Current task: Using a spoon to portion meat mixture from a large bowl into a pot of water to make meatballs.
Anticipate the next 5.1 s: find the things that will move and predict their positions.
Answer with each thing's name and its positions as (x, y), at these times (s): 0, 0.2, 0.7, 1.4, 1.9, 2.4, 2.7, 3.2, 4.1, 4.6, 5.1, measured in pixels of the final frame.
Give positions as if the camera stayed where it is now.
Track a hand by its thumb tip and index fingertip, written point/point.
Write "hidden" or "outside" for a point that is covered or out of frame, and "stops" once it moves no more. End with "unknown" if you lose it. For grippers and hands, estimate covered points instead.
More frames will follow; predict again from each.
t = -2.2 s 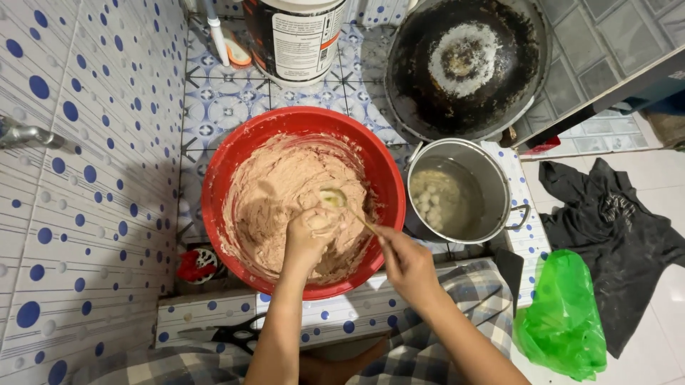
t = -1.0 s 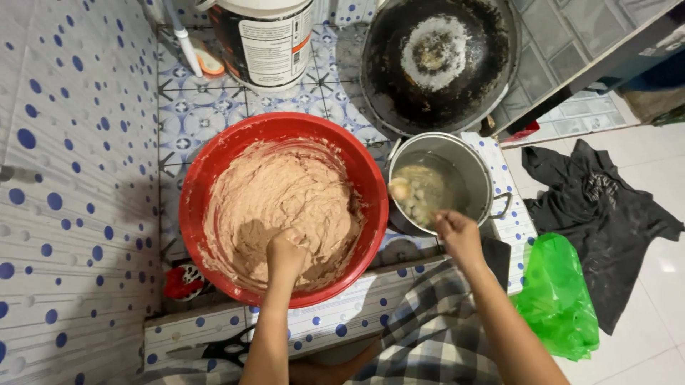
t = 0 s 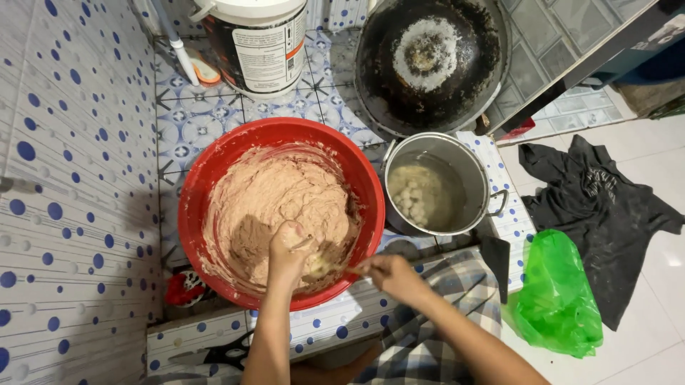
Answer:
gold metal spoon: (336, 267) (334, 265) (327, 237) (324, 216) (324, 218) (324, 217) (324, 218) (324, 215) (324, 217) (329, 209) (314, 229)
left hand: (329, 243)/(308, 235) (321, 239)/(316, 225) (262, 222)/(272, 232) (291, 222)/(300, 234) (314, 232)/(300, 239) (316, 227)/(308, 229) (314, 233)/(302, 239) (319, 228)/(310, 221) (318, 235)/(308, 234) (313, 221)/(306, 220) (315, 239)/(311, 231)
right hand: (368, 271)/(360, 270) (364, 262)/(354, 264) (357, 249)/(347, 245) (343, 238)/(336, 228) (342, 238)/(336, 229) (341, 237)/(335, 228) (341, 236)/(335, 228) (341, 235)/(335, 227) (341, 236)/(335, 227) (354, 227)/(343, 217) (352, 255)/(342, 239)

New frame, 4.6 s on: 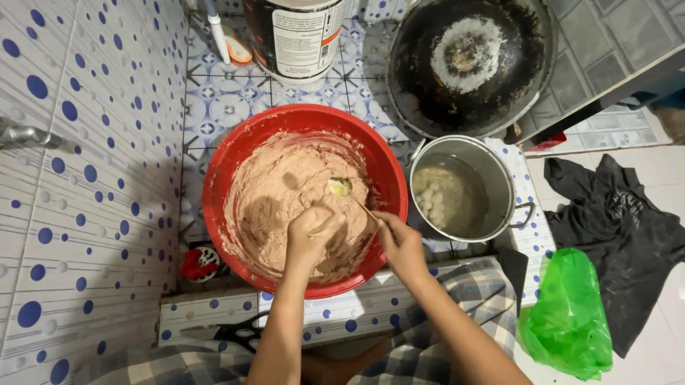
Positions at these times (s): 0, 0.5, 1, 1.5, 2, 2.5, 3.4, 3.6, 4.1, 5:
gold metal spoon: (358, 203) (346, 222) (349, 242) (449, 200) (458, 203) (356, 254) (347, 248) (343, 265) (338, 248) (350, 207)
raw meatball: (317, 223) (316, 224) (327, 233) (436, 190) hidden hidden hidden hidden hidden hidden
left hand: (341, 214)/(333, 212) (339, 232)/(336, 224) (321, 238)/(323, 236) (318, 242)/(322, 240) (323, 240)/(320, 243) (333, 224)/(311, 225) (299, 214)/(310, 213) (291, 216)/(304, 224) (306, 223)/(317, 225) (345, 236)/(333, 233)
right hand: (381, 224)/(371, 213) (381, 253)/(374, 236) (380, 257)/(371, 252) (467, 215)/(463, 214) (473, 212)/(472, 211) (383, 269)/(375, 266) (376, 278)/(364, 255) (374, 299)/(362, 273) (374, 281)/(360, 256) (369, 230)/(361, 218)

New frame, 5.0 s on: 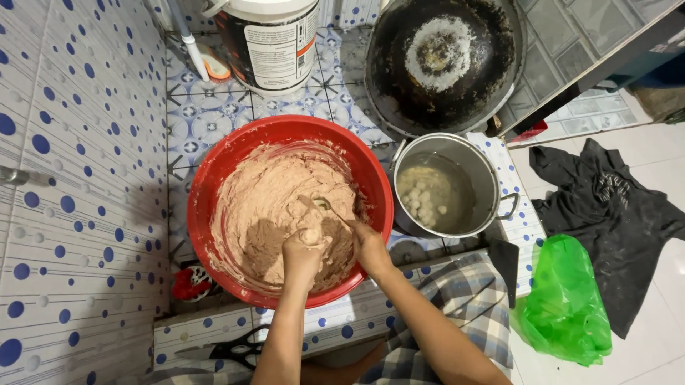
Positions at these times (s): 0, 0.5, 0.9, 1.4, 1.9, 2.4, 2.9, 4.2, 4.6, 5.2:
gold metal spoon: (334, 213) (333, 211) (334, 210) (335, 211) (334, 211) (334, 211) (334, 211) (332, 242) (369, 231) (436, 197)
raw meatball: (309, 236) (308, 235) (307, 234) (310, 235) (309, 234) (307, 234) (313, 234) (310, 235) (348, 221) hidden
left hand: (331, 242)/(319, 240) (321, 222)/(319, 230) (330, 234)/(319, 240) (338, 231)/(325, 227) (314, 218)/(321, 235) (334, 232)/(322, 242) (338, 237)/(327, 233) (314, 247)/(319, 236) (309, 247)/(313, 247) (310, 246)/(308, 251)
right hand: (355, 234)/(346, 222) (354, 235)/(346, 223) (353, 235)/(345, 223) (353, 234)/(346, 222) (353, 234)/(346, 222) (353, 234)/(346, 222) (353, 234)/(345, 223) (361, 269)/(352, 255) (398, 246)/(396, 259) (454, 211)/(447, 204)

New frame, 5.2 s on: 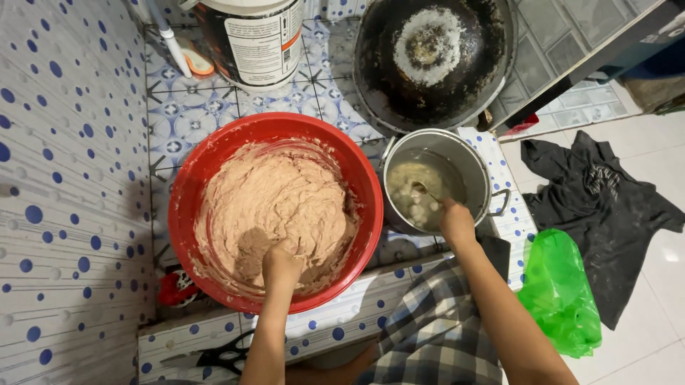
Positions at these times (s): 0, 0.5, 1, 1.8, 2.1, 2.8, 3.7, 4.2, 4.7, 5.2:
gold metal spoon: (429, 196) (420, 206) (429, 203) (445, 197) (450, 193) (429, 198) (357, 236) stops
raw meatball: hidden hidden hidden hidden hidden hidden (271, 231) (280, 232) (291, 233) (301, 234)
left hand: (300, 249)/(298, 254) (300, 250)/(297, 255) (297, 244)/(288, 234) (327, 263)/(331, 247) (317, 275)/(315, 267) (314, 229)/(286, 195) (296, 236)/(282, 223) (323, 234)/(314, 230) (319, 234)/(314, 235) (318, 243)/(311, 238)
right hand: (448, 209)/(441, 203) (437, 213)/(432, 210) (459, 189)/(458, 183) (463, 225)/(458, 216) (466, 221)/(460, 212) (446, 227)/(442, 220) (378, 254)/(368, 247) stops

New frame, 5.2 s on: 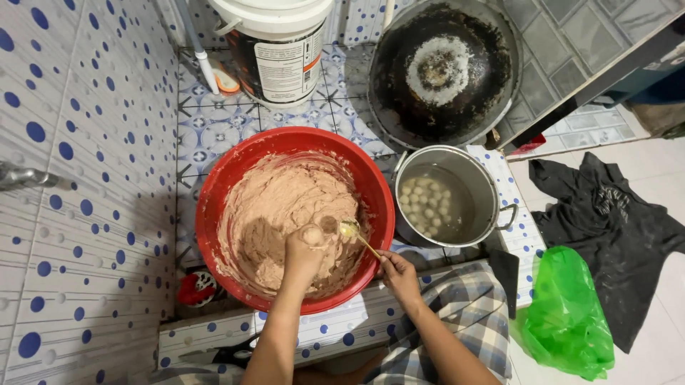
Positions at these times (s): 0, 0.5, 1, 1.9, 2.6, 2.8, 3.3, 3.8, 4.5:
gold metal spoon: (363, 240) (363, 240) (362, 241) (371, 224) (339, 242) (344, 249) (429, 207) (444, 205) (469, 223)
raw meatball: (312, 235) hidden hidden hidden (315, 234) (322, 240) (414, 197) hidden hidden
left hand: (328, 245)/(321, 239) (343, 237)/(337, 230) (333, 232)/(330, 235) (344, 231)/(335, 225) (330, 242)/(333, 232) (324, 247)/(324, 249) (321, 267)/(317, 255) (323, 285)/(339, 269) (311, 276)/(306, 252)
right hand: (383, 258)/(375, 251) (384, 257)/(376, 251) (383, 257)/(376, 251) (398, 249)/(390, 240) (369, 268)/(361, 253) (371, 268)/(361, 262) (448, 225)/(444, 222) (461, 220)/(456, 218) (491, 241)/(483, 235)

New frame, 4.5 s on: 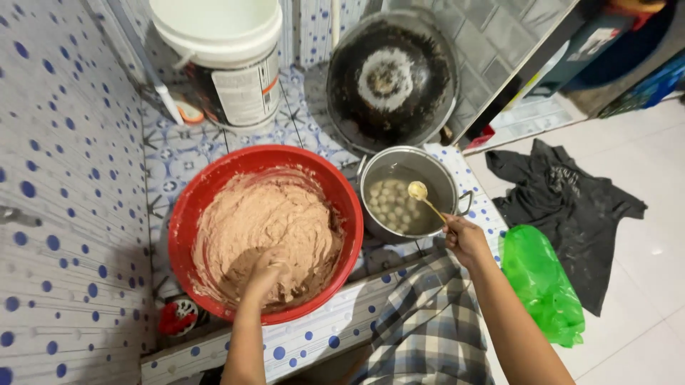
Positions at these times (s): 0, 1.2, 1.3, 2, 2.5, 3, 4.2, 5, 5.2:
gold metal spoon: (430, 205) (470, 229) (467, 252) (522, 271) (399, 229) (335, 188) (335, 166) (324, 188) (330, 200)
raw meatball: hidden hidden hidden hidden (293, 217) hidden hidden (303, 203) (311, 206)
left hand: (290, 269)/(284, 248) (282, 256)/(257, 254) (263, 241)/(252, 246) (278, 215)/(286, 215) (315, 226)/(308, 219) (326, 205)/(316, 201) (311, 188)/(315, 192) (314, 209)/(313, 201) (314, 219)/(311, 217)
right hand: (451, 218)/(445, 215) (492, 248)/(484, 256) (501, 270)/(495, 274) (572, 308)/(559, 321) (436, 241)/(432, 255) (361, 197)/(359, 207) (365, 183)/(360, 183) (348, 199)/(344, 200) (355, 205)/(354, 212)

